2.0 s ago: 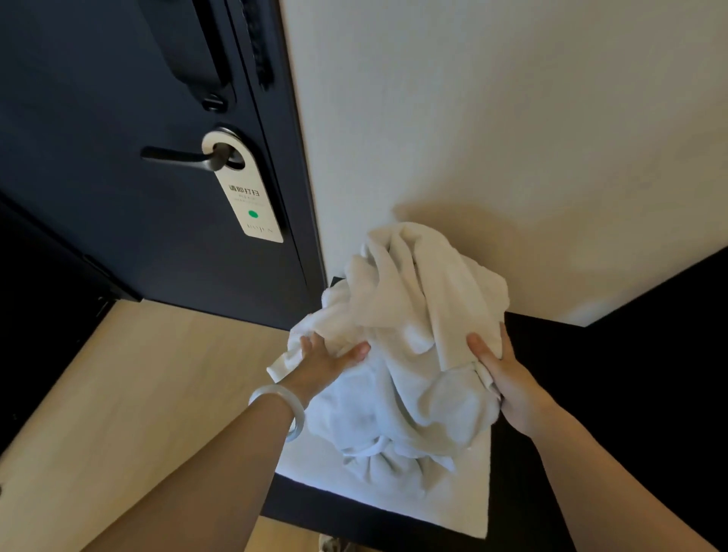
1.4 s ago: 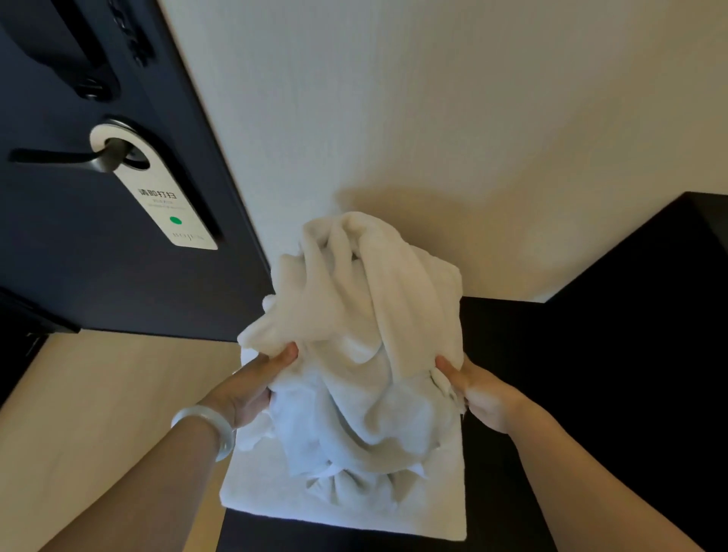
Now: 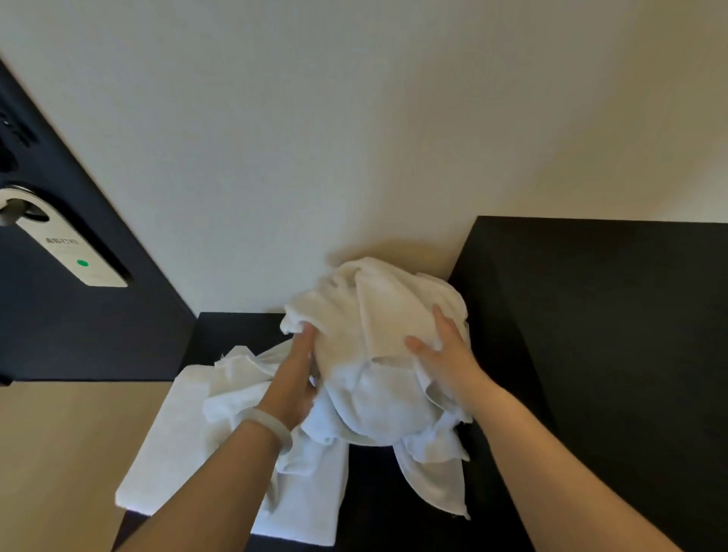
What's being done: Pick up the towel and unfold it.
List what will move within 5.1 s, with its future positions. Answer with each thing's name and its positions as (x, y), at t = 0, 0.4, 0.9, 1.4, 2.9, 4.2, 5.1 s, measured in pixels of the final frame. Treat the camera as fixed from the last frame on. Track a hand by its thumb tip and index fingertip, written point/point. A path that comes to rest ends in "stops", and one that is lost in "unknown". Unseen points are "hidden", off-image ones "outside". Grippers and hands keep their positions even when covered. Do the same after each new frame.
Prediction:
large white bath towel: (381, 353) (392, 343) (402, 346) (402, 346) (399, 384) (490, 273) (588, 333)
small crumpled white towel: (245, 393) (245, 393) (245, 393) (240, 403) (346, 283) (333, 291) (333, 291)
left hand: (316, 319)/(333, 326) (380, 326)/(346, 314) (223, 402)/(202, 391) (229, 400)/(227, 383) (370, 301)/(369, 281) (508, 306)/(470, 245) (554, 327)/(564, 286)
right hand: (405, 332)/(437, 303) (398, 337)/(431, 314) (240, 398)/(237, 338) (259, 409)/(249, 381) (387, 295)/(401, 262) (666, 135)/(655, 124) (678, 369)/(644, 313)

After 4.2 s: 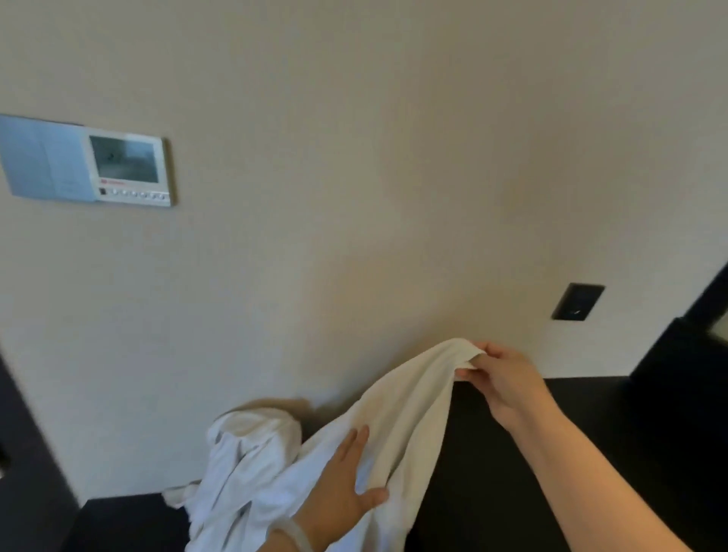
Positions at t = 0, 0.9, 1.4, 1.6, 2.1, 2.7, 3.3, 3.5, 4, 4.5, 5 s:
large white bath towel: (381, 450) (470, 494) (469, 467) (487, 442) (522, 441) (488, 443) (513, 425) (524, 432) (600, 413) (592, 433) (609, 426)
left hand: (393, 484)/(365, 423) (437, 496)/(440, 454) (457, 534)/(433, 474) (425, 479)/(432, 460) (607, 406)/(585, 380) (513, 485)/(481, 459) (595, 406)/(561, 374) (568, 460)/(526, 413) (544, 383)/(552, 400) (608, 418)/(577, 392) (570, 391)/(557, 362)
right hand: (465, 358)/(457, 352) (528, 528)/(501, 474) (576, 429)/(565, 426) (616, 389)/(606, 385) (636, 421)/(621, 359) (599, 447)/(580, 408) (618, 407)/(621, 366) (620, 454)/(604, 409) (691, 358)/(683, 348) (660, 409)/(649, 397) (676, 350)/(648, 356)

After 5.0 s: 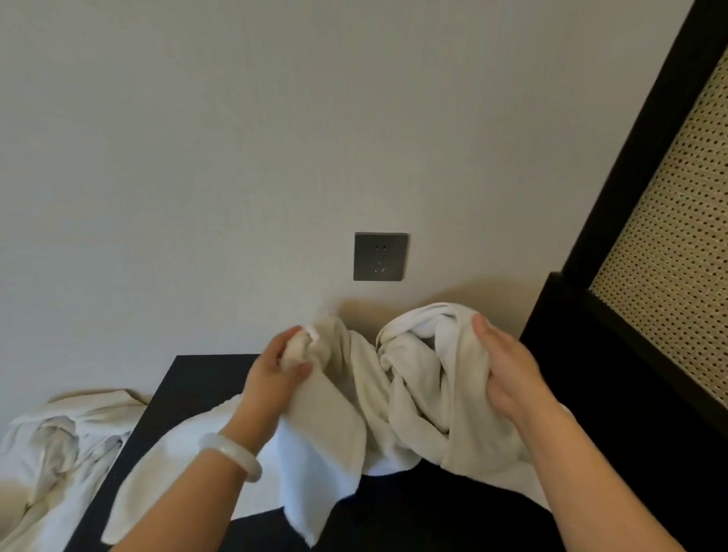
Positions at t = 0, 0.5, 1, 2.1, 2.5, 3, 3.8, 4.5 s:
large white bath towel: (375, 410) (366, 414) (399, 427) (427, 402) (411, 381) (395, 406) (414, 420) (383, 451)
left hand: (311, 367)/(306, 331) (334, 442)/(310, 398) (211, 292)/(221, 273) (369, 353)/(372, 340) (382, 256)/(379, 267) (410, 271)/(389, 273) (304, 319)/(310, 348) (379, 422)/(381, 417)
right hand: (469, 314)/(458, 322) (454, 426)/(456, 420) (585, 147)/(572, 134) (536, 239)/(523, 227) (513, 236)/(502, 232) (440, 243)/(443, 262) (480, 216)/(489, 225) (397, 418)/(394, 407)

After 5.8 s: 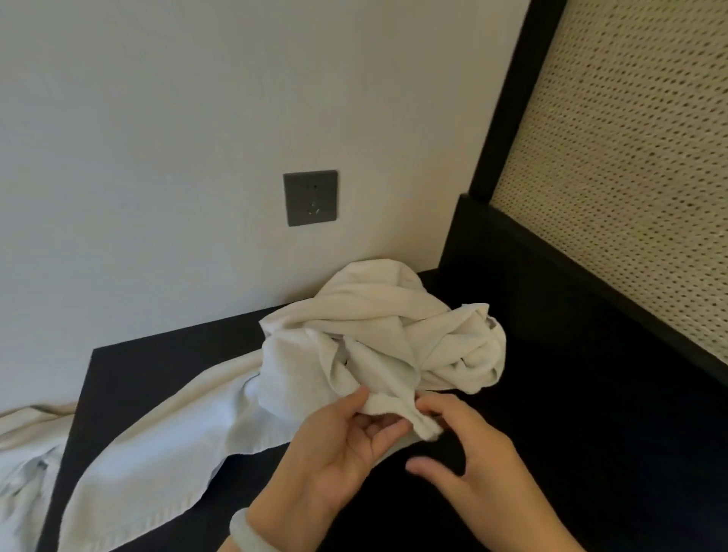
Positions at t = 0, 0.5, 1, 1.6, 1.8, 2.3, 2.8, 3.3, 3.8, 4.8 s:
large white bath towel: (341, 364) (365, 372) (392, 383) (378, 383) (391, 368) (359, 197) (333, 377) (335, 382) (326, 314) outside
left hand: (374, 389)/(395, 390) (364, 338)/(388, 336) (378, 315)/(381, 316) (415, 383)/(418, 377) (393, 326)/(385, 329) (244, 64)/(267, 41) (298, 333)/(308, 306) (326, 384)/(328, 367) (218, 223)/(202, 222) unknown
right hand: (400, 464)/(400, 411) (546, 430)/(531, 412) (616, 417)/(612, 402) (644, 383)/(649, 364) (628, 321)/(636, 304) (633, 51)/(636, 32) (509, 285)/(503, 271) (530, 303)/(528, 289) (503, 203)/(513, 189) unknown

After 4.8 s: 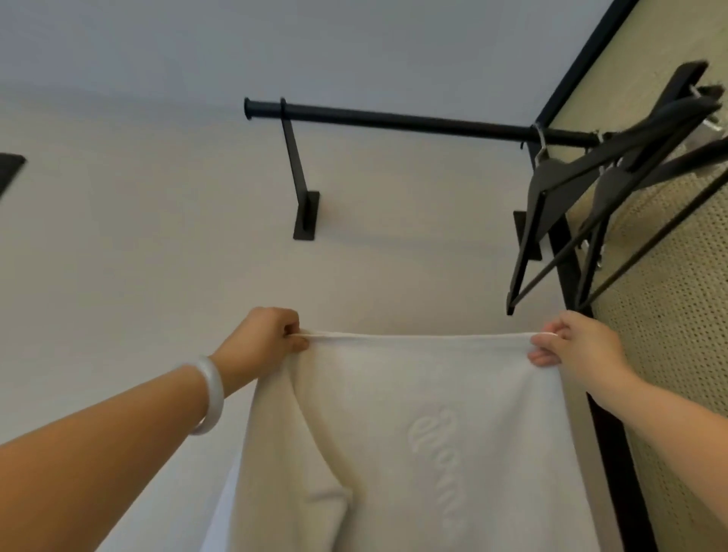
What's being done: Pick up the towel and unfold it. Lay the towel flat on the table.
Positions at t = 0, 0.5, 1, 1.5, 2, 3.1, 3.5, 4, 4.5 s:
large white bath towel: (409, 467) (393, 419) (399, 412) outside outside hidden hidden hidden hidden
left hand: (302, 343)/(284, 347) (294, 323)/(281, 323) (302, 296)/(311, 300) (280, 519)/(283, 524) outside unknown
right hand: (536, 341)/(544, 342) (515, 328)/(522, 326) (507, 315)/(514, 314) (534, 530)/(542, 517) outside unknown

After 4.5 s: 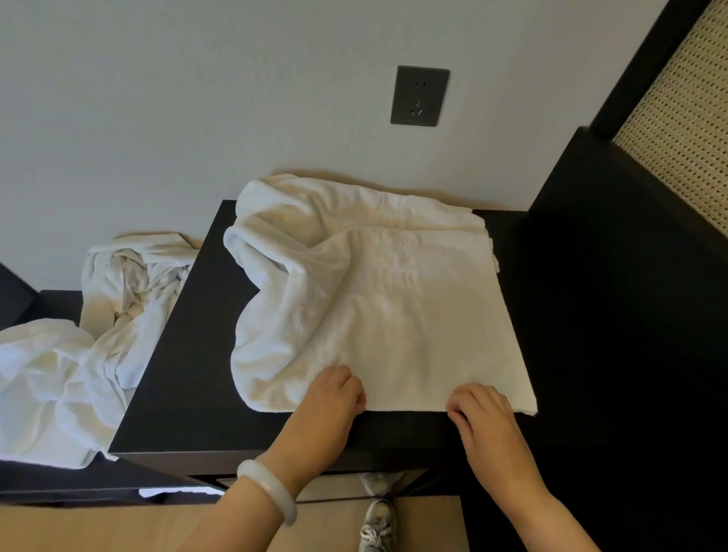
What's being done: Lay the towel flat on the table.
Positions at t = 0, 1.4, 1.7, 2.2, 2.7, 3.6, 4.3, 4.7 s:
large white bath towel: (373, 302) (408, 314) (410, 312) (384, 321) (376, 328) (369, 321) (363, 321) (359, 329)
left hand: (354, 407)/(359, 411) (303, 342)/(302, 339) (310, 292)/(316, 287) (200, 368)/(191, 334) (195, 380)/(198, 370) (222, 336)/(207, 359) (264, 358)/(253, 321) (213, 401)/(189, 360)
right hand: (449, 422)/(445, 419) (384, 354)/(394, 321) (403, 346)/(395, 328) (390, 355)/(398, 321) (393, 357)/(399, 325) (392, 358)/(399, 324) (386, 359)/(389, 327) (379, 374)/(387, 334)

